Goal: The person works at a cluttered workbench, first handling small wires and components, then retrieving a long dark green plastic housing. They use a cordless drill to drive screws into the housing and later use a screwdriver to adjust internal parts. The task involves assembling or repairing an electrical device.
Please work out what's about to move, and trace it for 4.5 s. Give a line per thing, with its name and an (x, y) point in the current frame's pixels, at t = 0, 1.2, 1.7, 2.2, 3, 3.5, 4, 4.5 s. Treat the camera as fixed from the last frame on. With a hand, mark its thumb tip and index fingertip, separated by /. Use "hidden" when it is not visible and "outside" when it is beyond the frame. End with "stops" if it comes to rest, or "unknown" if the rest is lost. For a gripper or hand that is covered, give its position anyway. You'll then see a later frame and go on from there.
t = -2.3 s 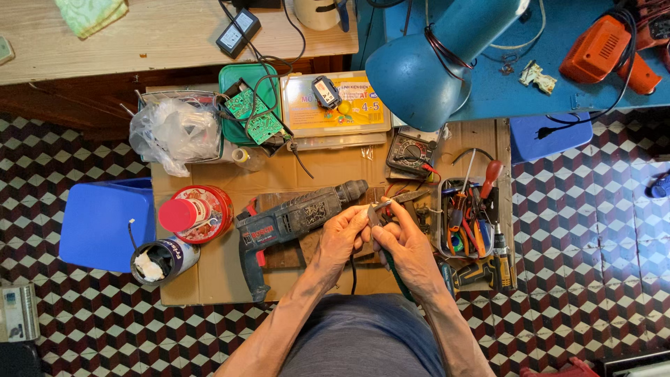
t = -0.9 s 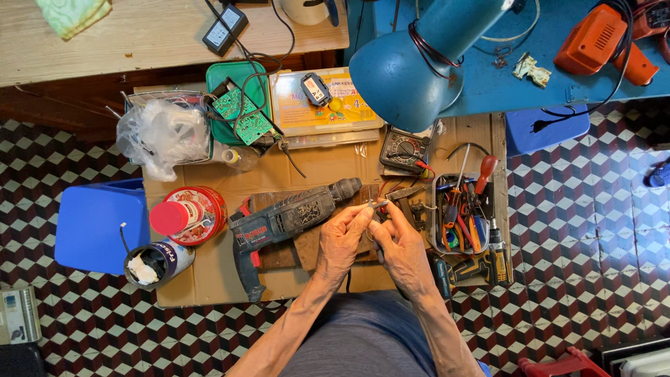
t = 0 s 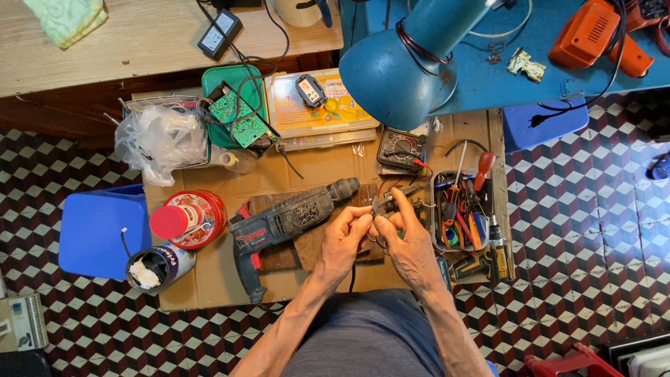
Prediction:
green-handled utility knife: (389, 237) (396, 263) (381, 234) (385, 222) (428, 251) (380, 225) (380, 223) (378, 218)
black power cord: (353, 278) (354, 275) (353, 280) (364, 256) (382, 219) (354, 278) stops
right hand: (378, 220)/(394, 190) (390, 218)/(382, 197) (374, 225)/(381, 197) (377, 222)/(386, 197) (428, 201)/(427, 187) (377, 231)/(388, 200) (376, 230)/(386, 199) (374, 225)/(379, 202)

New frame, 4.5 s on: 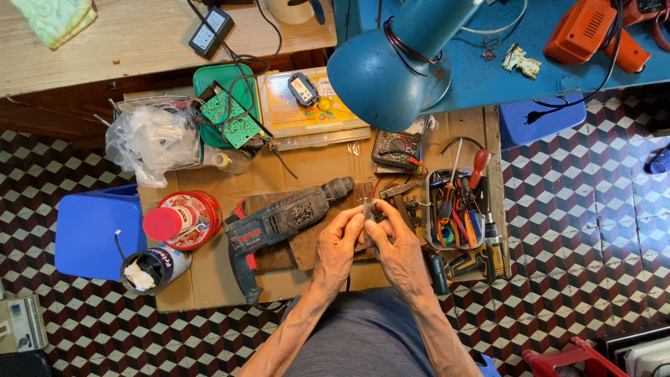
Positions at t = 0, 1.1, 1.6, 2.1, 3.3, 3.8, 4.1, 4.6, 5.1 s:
green-handled utility knife: (373, 218) (395, 262) (402, 262) (373, 224) (395, 266) (395, 275) (396, 274) (418, 281) (379, 292)
black power cord: (348, 283) (347, 282) (346, 279) (347, 282) (351, 281) (347, 277) (346, 276) (324, 288) (325, 303)
left hand: (361, 218)/(368, 208) (354, 222)/(364, 220) (355, 215)/(366, 215) (357, 216)/(371, 214) (359, 222)/(371, 227) (360, 225)/(367, 239) (363, 222)/(369, 217) (347, 237)/(350, 223) (329, 253)/(344, 223)
right hand: (369, 224)/(374, 201) (376, 216)/(371, 215) (396, 215)/(390, 195) (368, 232)/(371, 206) (382, 221)/(376, 218) (385, 227)/(377, 226) (390, 223)/(383, 223) (379, 237)/(375, 232) (366, 244)/(355, 241)

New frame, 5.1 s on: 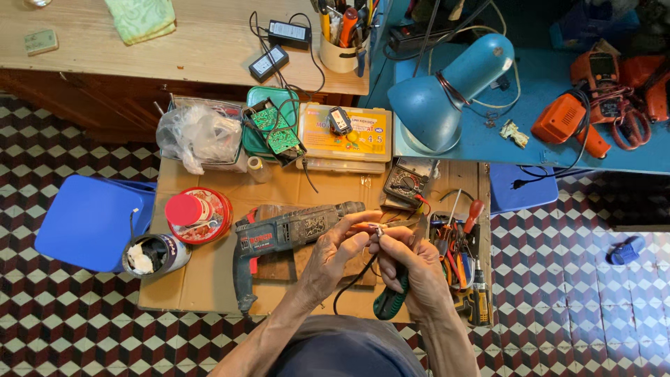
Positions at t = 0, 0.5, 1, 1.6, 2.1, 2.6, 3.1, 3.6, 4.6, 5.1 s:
green-handled utility knife: (397, 285) (391, 292) (376, 312) (400, 308) (370, 347) (392, 318) (393, 314) (387, 309) (390, 311) (387, 303)
black power cord: (348, 287) (338, 290) (341, 315) (347, 306) (321, 309) (310, 315) (395, 262) (396, 255) (326, 305) (310, 309)
left hand: (363, 237)/(377, 217) (364, 234)/(365, 233) (368, 244)/(368, 261) (386, 262)/(399, 254) (376, 247)/(383, 255) (380, 268)/(386, 277) (389, 264)/(393, 274) (390, 259)/(390, 264) (354, 245)/(368, 258) (358, 249)/(367, 261)
right hand: (391, 240)/(380, 238) (377, 241)/(367, 258) (378, 274)/(365, 286) (416, 268)/(405, 278) (386, 309)/(368, 292) (387, 296)/(399, 259) (394, 285)/(407, 259) (392, 271)/(398, 254) (394, 265)/(387, 253) (390, 261)/(383, 241)

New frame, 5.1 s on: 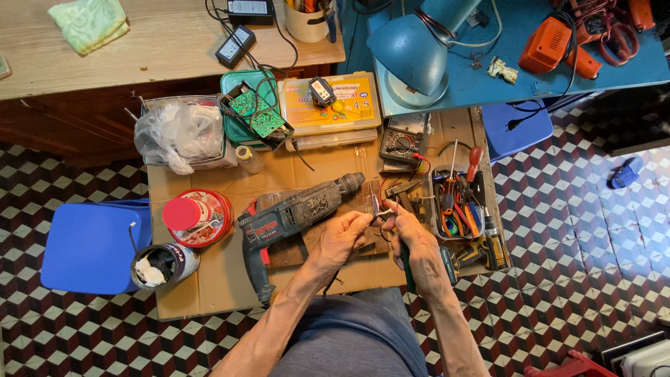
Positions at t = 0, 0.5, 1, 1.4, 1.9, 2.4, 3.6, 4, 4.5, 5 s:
green-handled utility knife: (406, 262) (399, 247) (426, 252) (460, 201) (455, 213) stops
black power cord: (331, 283) (331, 283) (340, 282) (341, 270) (341, 247) (358, 273) outside outside outside outside
left hand: (366, 215)/(378, 226) (367, 220)/(375, 236) (367, 224)/(381, 239) (355, 220)/(367, 221) (337, 211)/(342, 216) (343, 218)/(354, 227) outside outside outside (236, 299)/(255, 287)
right hand: (402, 220)/(390, 202) (384, 242)/(385, 214) (432, 216)/(424, 208) (449, 211)/(470, 190) (347, 260)/(338, 266) (378, 306)/(369, 304) unknown

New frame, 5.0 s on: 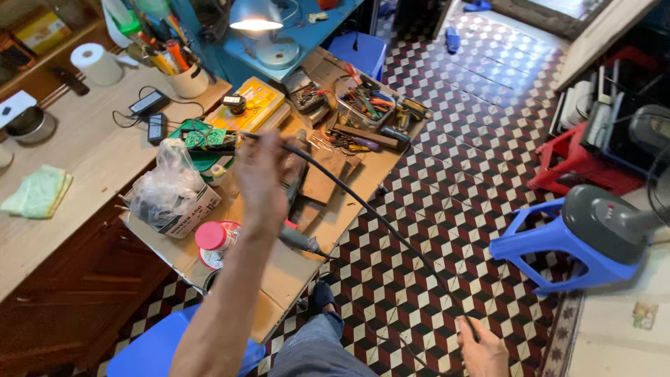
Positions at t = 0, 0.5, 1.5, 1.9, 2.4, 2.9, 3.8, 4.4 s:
black power cord: (379, 218) (400, 160) (221, 294) (263, 120) (392, 151) (378, 190) (338, 215) (300, 240)
dark Bosch hammer drill: (293, 178) (293, 178) (293, 178) (293, 178) (293, 178) (293, 191) (326, 197) (275, 329)
left hand: (271, 137)/(278, 140) (343, 171)/(358, 168) unknown
right hand: (462, 321)/(461, 323) (375, 163)/(378, 183) (375, 233)/(375, 236) (322, 154)/(325, 163) (315, 162)/(304, 159) (312, 204)/(311, 205) (344, 193)/(341, 206) (282, 328)/(281, 325)

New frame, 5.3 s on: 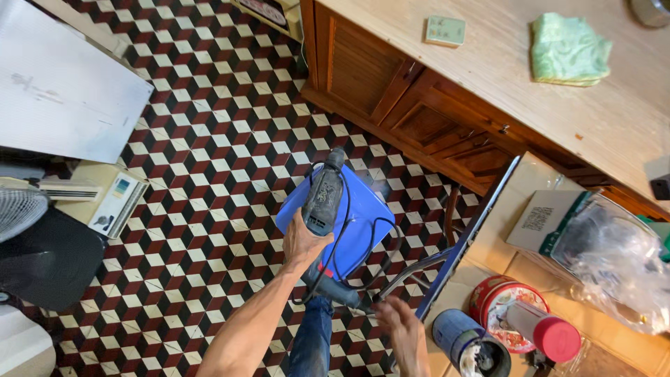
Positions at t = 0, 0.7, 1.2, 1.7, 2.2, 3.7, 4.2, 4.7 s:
black power cord: (379, 246) (363, 243) (353, 241) stops
dark Bosch hammer drill: (322, 207) (325, 215) (326, 223) stops
clear jar with pink-red lid: (544, 331) (544, 331) (544, 331) (535, 320) (648, 357) outside outside hidden
dark blue open can: (471, 346) (471, 346) (471, 346) (471, 346) (484, 365) (524, 271) (565, 335) hidden
left hand: (333, 237)/(298, 207) (312, 242)/(315, 231) outside outside/(465, 371) outside/(496, 339) (519, 288)/(519, 242) outside/(526, 346) outside
right hand: (388, 306)/(386, 298) (377, 333)/(393, 283) outside (518, 327)/(561, 303) (622, 356)/outside outside outside/(518, 365) outside

